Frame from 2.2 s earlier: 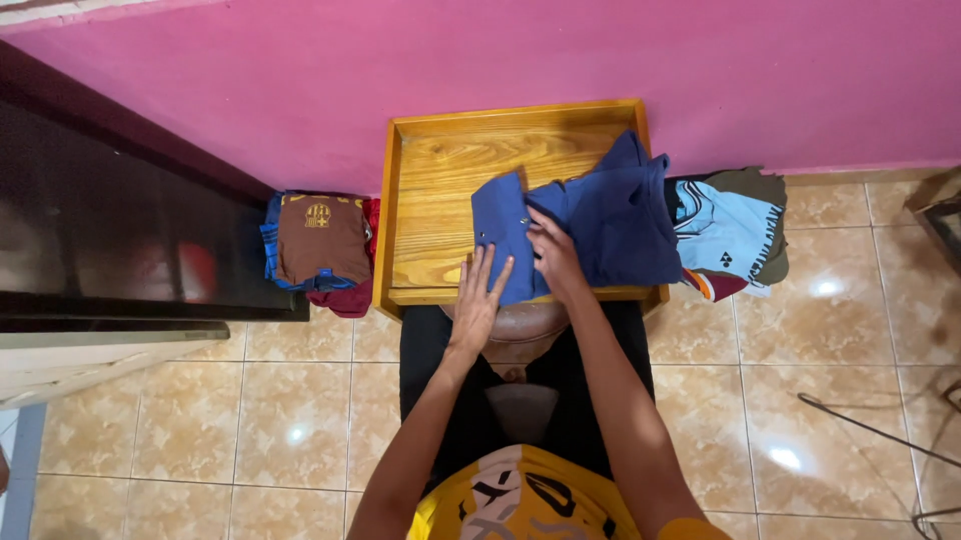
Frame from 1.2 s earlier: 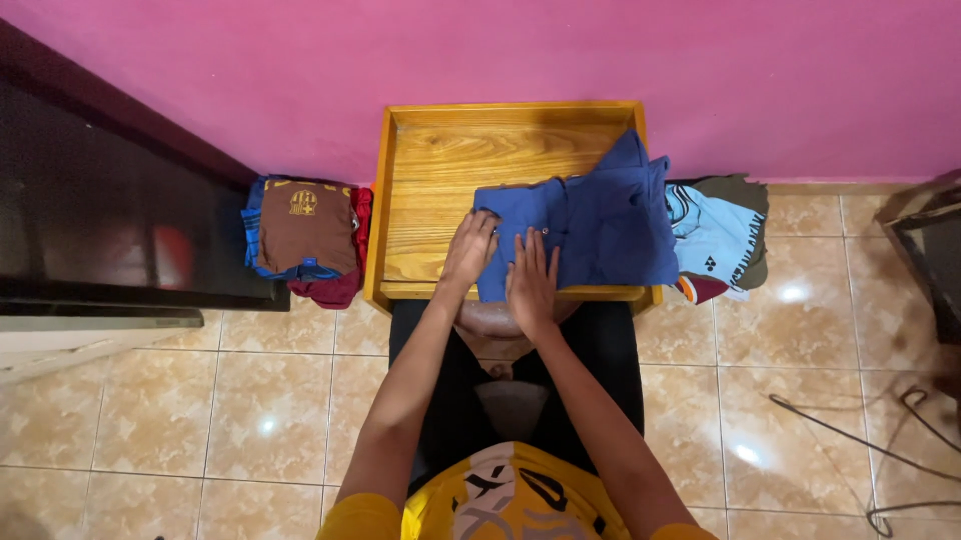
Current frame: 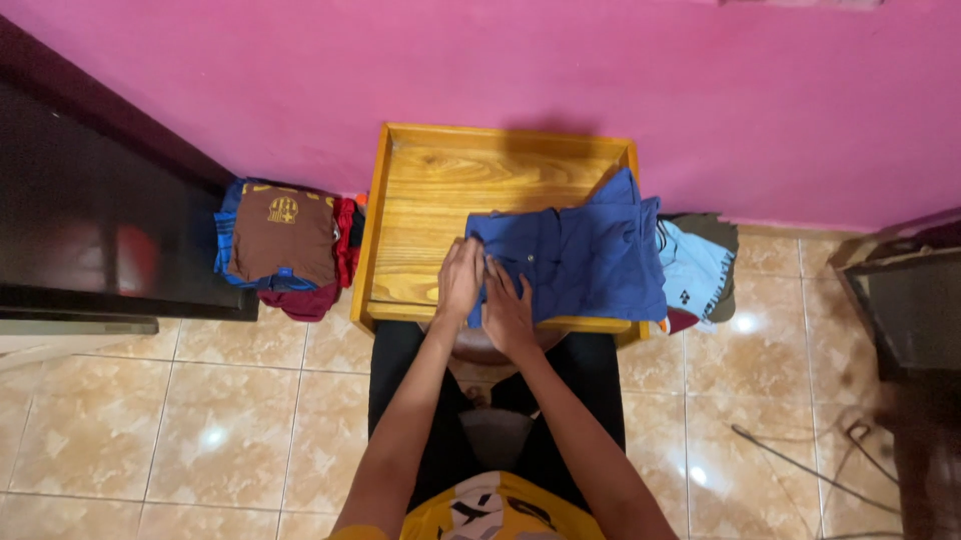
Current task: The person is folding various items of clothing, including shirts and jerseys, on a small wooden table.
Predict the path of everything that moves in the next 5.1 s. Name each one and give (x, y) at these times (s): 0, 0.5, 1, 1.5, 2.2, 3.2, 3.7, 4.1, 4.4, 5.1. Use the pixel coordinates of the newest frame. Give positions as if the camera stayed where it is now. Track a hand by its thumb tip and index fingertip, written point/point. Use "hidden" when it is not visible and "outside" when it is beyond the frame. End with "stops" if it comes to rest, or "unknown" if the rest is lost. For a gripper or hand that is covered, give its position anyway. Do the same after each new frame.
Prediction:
blue polo shirt: (571, 260) (569, 262) (551, 266) (558, 261) (568, 248) (550, 253) (549, 250) (544, 252) stops
left hand: (481, 250)/(480, 253) (486, 270)/(475, 261) (507, 297)/(514, 255) (510, 221)/(518, 180) (537, 204)/(538, 190) (534, 246)/(537, 245) (531, 248)/(536, 243) (503, 267)/(494, 248) (498, 255)/(489, 244) (479, 245)/(478, 232)
right hand: (486, 300)/(482, 271) (492, 332)/(499, 284) (535, 293)/(526, 285) (548, 298)/(547, 290) (593, 276)/(628, 249) (548, 283)/(550, 258) (539, 286)/(540, 261) (531, 289)/(530, 258) (499, 287)/(499, 256) (493, 285)/(493, 249)

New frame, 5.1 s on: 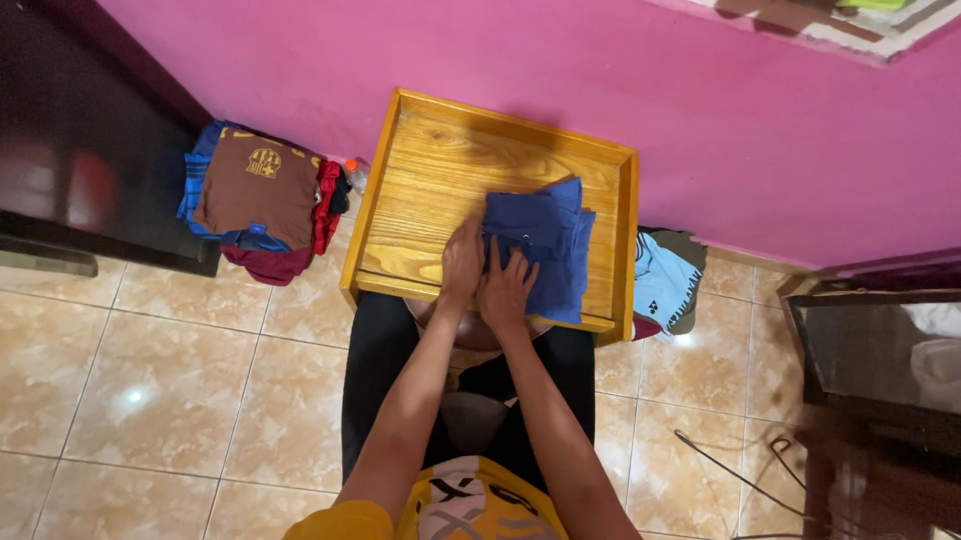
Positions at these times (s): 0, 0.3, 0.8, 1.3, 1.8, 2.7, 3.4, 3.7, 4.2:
blue polo shirt: (538, 246) (537, 245) (530, 253) (485, 267) (486, 265) (487, 273) (484, 272) (483, 270) (489, 262)
left hand: (478, 232)/(479, 219) (476, 232)/(476, 221) (513, 268)/(511, 227) (483, 282)/(494, 262) (487, 260)/(489, 257) (439, 261)/(448, 255) (461, 251)/(451, 251) (454, 286)/(447, 265) (557, 360)/(558, 353)
right hand: (487, 274)/(493, 238) (489, 276)/(494, 239) (560, 271)/(569, 238) (518, 292)/(511, 275) (489, 296)/(490, 267) (449, 294)/(449, 276) (449, 298)/(449, 283) (515, 262)/(544, 255) (512, 265)/(538, 250)

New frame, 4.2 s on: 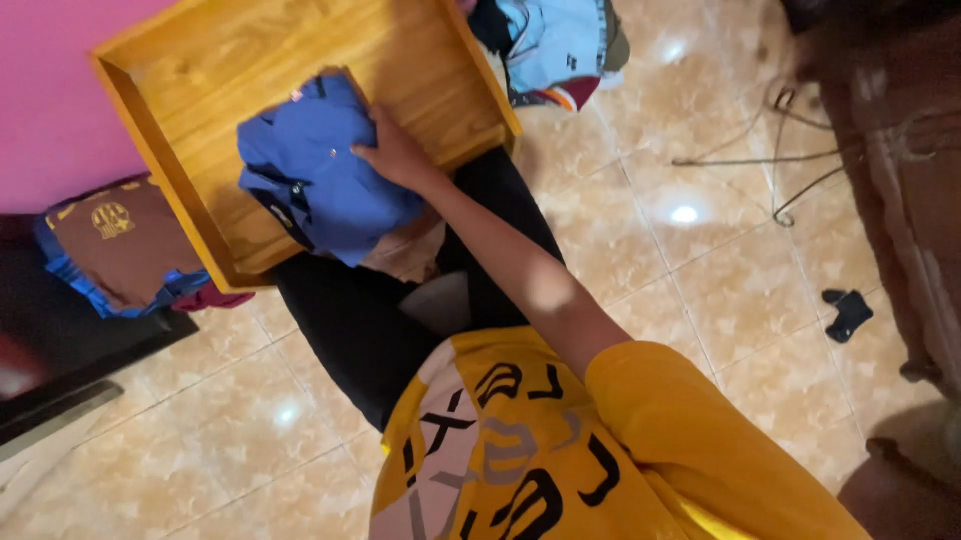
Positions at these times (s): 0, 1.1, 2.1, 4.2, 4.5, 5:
blue polo shirt: (327, 168) hidden hidden outside stops
brown Barcelona T-shirt: (120, 243) (120, 243) (120, 243) (65, 484) (178, 363) (376, 246)
left hand: (382, 245)/(383, 236) (303, 349)/(324, 343) (233, 319)/(243, 311) outside outside (285, 272)/(168, 245)
right hand: (351, 153)/(366, 115) (585, 81)/(590, 69) (220, 237)/(211, 226) outside (274, 411)/(253, 316) (394, 185)/(376, 167)

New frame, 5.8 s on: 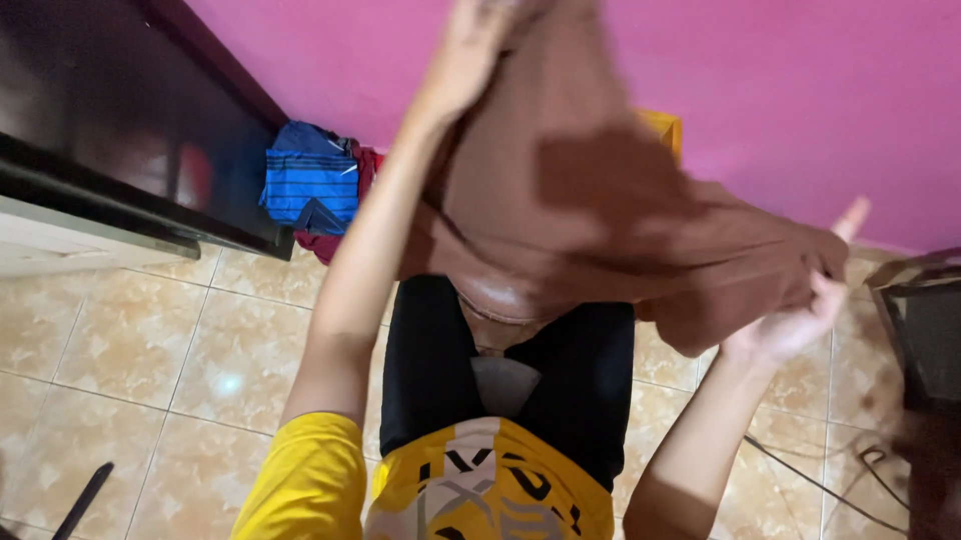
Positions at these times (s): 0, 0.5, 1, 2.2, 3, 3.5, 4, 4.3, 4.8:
brown Barcelona T-shirt: (586, 195) (586, 210) (566, 158) (536, 209) (539, 203) (532, 214) (540, 216) (539, 209) (530, 214)
left hand: outside (476, 229)/(485, 205) (420, 96)/(414, 87) (349, 280)/(361, 268) (389, 235)/(389, 244) (365, 223)/(351, 219) (397, 222)/(407, 200) (469, 226)/(477, 218) (414, 137)/(419, 121)
right hand: (812, 267)/(868, 208) (684, 303)/(734, 307) (753, 197)/(763, 205) (650, 363)/(660, 329) (661, 237)/(691, 238) (694, 286)/(711, 290) (642, 252)/(647, 237) (659, 221)/(685, 230) (648, 147)/(634, 132)

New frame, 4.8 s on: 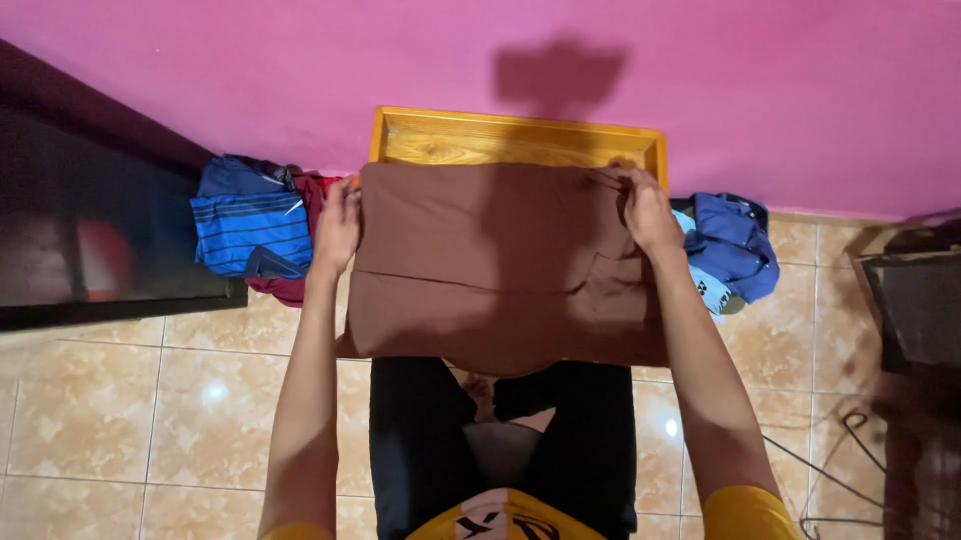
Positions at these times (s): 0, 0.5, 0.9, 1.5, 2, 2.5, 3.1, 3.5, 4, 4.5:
brown Barcelona T-shirt: (500, 266) (497, 262) (506, 303) (510, 325) (519, 317) (525, 323) (505, 320) (478, 320) (506, 348) (521, 335)
left hand: (352, 196)/(355, 174) (348, 188)/(347, 187) (344, 296)/(338, 275) (326, 312)/(327, 301) (367, 300)/(347, 294) (339, 301)/(345, 301) (338, 293)/(338, 301) (312, 276)/(296, 276) (398, 360)/(394, 346) (407, 328)/(400, 329)
right hand: (627, 185)/(609, 165) (642, 170)/(637, 159) (644, 329)/(647, 308) (641, 320)/(646, 310) (690, 241)/(679, 240) (688, 280)/(682, 284) (686, 305)/(696, 297) (593, 336)/(586, 328) (440, 303)/(451, 293) (456, 360)/(479, 332)

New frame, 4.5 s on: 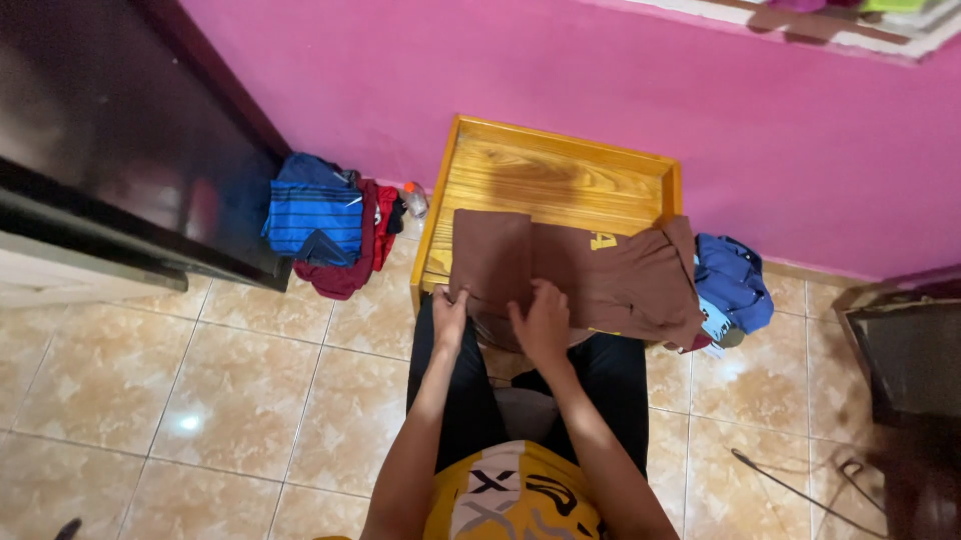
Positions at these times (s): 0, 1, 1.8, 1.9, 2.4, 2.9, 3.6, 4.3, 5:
brown Barcelona T-shirt: (574, 280) (611, 290) (619, 283) (611, 284) (647, 274) (775, 285) (703, 270) stops
blue striped jersey: (314, 222) (314, 222) (314, 222) (314, 222) (314, 222) (314, 222) (314, 222) (314, 222) (285, 236)
left hand: (464, 287)/(456, 290) (531, 299)/(520, 315) (635, 299)/(626, 286) (602, 285)/(572, 278) (693, 327)/(683, 311) (763, 263)/(749, 235) (429, 228)/(430, 222) (348, 271)/(348, 265) (300, 252)/(301, 258)
right hand: (514, 302)/(535, 282) (584, 298)/(557, 314) (625, 318)/(612, 317) (620, 315)/(603, 326) (683, 291)/(688, 278) (816, 296)/(791, 294) (550, 271)/(550, 260) (359, 263)/(355, 259) (358, 258)/(354, 257)

